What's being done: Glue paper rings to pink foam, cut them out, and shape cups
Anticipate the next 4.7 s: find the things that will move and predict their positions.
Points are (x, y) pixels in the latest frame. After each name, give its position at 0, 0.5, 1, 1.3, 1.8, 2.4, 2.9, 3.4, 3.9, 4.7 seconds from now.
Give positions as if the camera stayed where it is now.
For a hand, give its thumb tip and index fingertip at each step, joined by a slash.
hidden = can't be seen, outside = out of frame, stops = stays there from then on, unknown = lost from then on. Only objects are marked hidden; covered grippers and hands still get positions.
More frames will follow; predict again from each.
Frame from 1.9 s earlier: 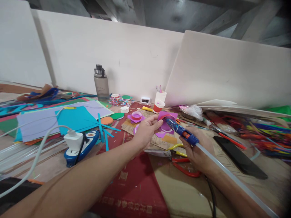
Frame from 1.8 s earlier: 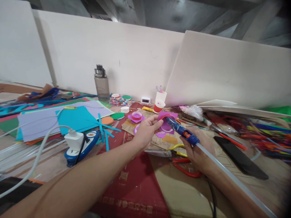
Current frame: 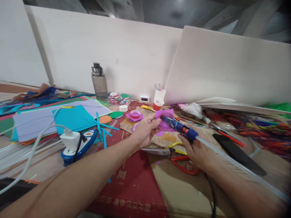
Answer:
blue hot glue gun: (182, 128) (183, 128) (181, 128) (184, 127) (186, 125) (180, 131) (174, 132) (175, 130) (174, 130) (177, 129)
left hand: (164, 120)/(164, 115) (162, 117)/(163, 118) (163, 118)/(164, 117) (164, 119)/(165, 118) (160, 117)/(160, 115) (162, 119)/(162, 114) (160, 117)/(158, 116) (159, 121)/(156, 119) (161, 121)/(161, 119) (160, 117)/(160, 116)
right hand: (180, 136)/(180, 131) (180, 135)/(180, 130) (180, 136)/(178, 130) (182, 134)/(181, 128) (184, 132)/(183, 128) (180, 137)/(177, 130) (179, 137)/(174, 131) (182, 136)/(175, 127) (181, 138)/(174, 127) (183, 136)/(177, 126)

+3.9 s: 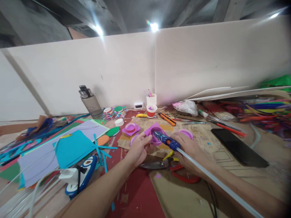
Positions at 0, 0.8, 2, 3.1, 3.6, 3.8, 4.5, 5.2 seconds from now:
pink foam piece with paper ring: (155, 134) (156, 135) (154, 138) (151, 139) (150, 139) (149, 138) (150, 138) (153, 140)
left hand: (154, 135)/(154, 132) (151, 133)/(152, 130) (152, 133)/(154, 132) (152, 136)/(151, 131) (150, 133)/(149, 132) (148, 132)/(145, 130) (153, 134)/(151, 131) (150, 132)/(150, 133)

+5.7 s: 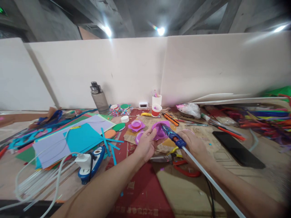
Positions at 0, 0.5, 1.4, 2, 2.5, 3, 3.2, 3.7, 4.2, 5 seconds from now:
blue hot glue gun: (174, 137) (175, 136) (180, 130) (202, 117) (208, 113) (208, 112) (206, 114) (193, 121) (189, 124) (186, 125)
pink foam piece with paper ring: (161, 130) (156, 128) (159, 129) (165, 133) (191, 133) (196, 133) (191, 133) stops
left hand: (159, 129)/(160, 127) (154, 127)/(153, 127) (156, 127)/(155, 124) (158, 128)/(157, 127) (182, 126)/(180, 129) (187, 126)/(185, 128) (170, 122)/(170, 123) (144, 125)/(146, 125) (143, 126)/(144, 126) (154, 135)/(156, 133)
right hand: (182, 143)/(174, 136) (180, 141)/(175, 135) (178, 136)/(175, 133) (197, 122)/(194, 124) (204, 117)/(200, 118) (204, 117)/(200, 118) (201, 119)/(197, 120) (189, 126)/(190, 130) (185, 129)/(183, 132) (182, 131)/(181, 133)

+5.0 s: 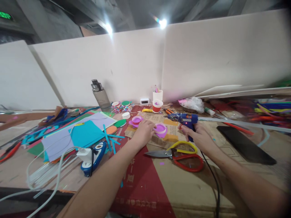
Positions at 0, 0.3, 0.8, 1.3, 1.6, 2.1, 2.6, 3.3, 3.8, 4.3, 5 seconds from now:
blue hot glue gun: (186, 119) (182, 121) (177, 127) (176, 127) (175, 129) (176, 129) (177, 129) (175, 130) (174, 132) (176, 130) (173, 134)
pink foam piece with paper ring: (161, 129) (161, 129) (159, 123) (158, 122) (158, 121) (157, 123) (163, 127) stops
left hand: (154, 130)/(157, 129) (155, 132)/(156, 132) (155, 128)/(158, 129) (158, 125)/(156, 122) (158, 125)/(154, 116) (152, 118)/(155, 120) (157, 124)/(162, 123) (158, 121)/(162, 121) stops
right hand: (182, 126)/(182, 128) (178, 127)/(179, 129) (175, 131)/(173, 130) (175, 133)/(172, 131) (175, 135)/(174, 134) (176, 135)/(174, 133) (177, 135)/(175, 131) (179, 137)/(175, 132) (179, 138)/(175, 132) (179, 135)/(177, 132) (178, 140)/(174, 134)

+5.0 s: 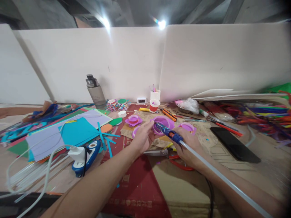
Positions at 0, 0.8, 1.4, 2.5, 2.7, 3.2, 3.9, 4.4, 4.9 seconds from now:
blue hot glue gun: (170, 133) (173, 131) (176, 128) (174, 129) (173, 131) (174, 131) (174, 130) (173, 131) (175, 129)
right hand: (175, 139)/(171, 134) (176, 137)/(172, 132) (178, 135)/(175, 129) (177, 135)/(174, 130) (175, 138)/(172, 131) (177, 137)/(173, 130) (177, 137)/(174, 130) (177, 137)/(173, 130) (178, 135)/(175, 128)

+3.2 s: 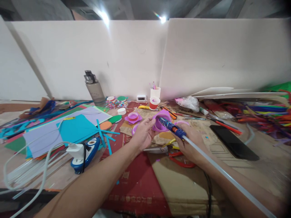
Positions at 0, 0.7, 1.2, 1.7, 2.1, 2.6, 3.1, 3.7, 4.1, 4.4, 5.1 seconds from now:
left hand: (158, 120)/(158, 117) (157, 123)/(156, 118) (158, 121)/(159, 118) (157, 121)/(157, 117) (158, 123)/(157, 120) (158, 124)/(155, 123) (156, 123)/(155, 120) stops

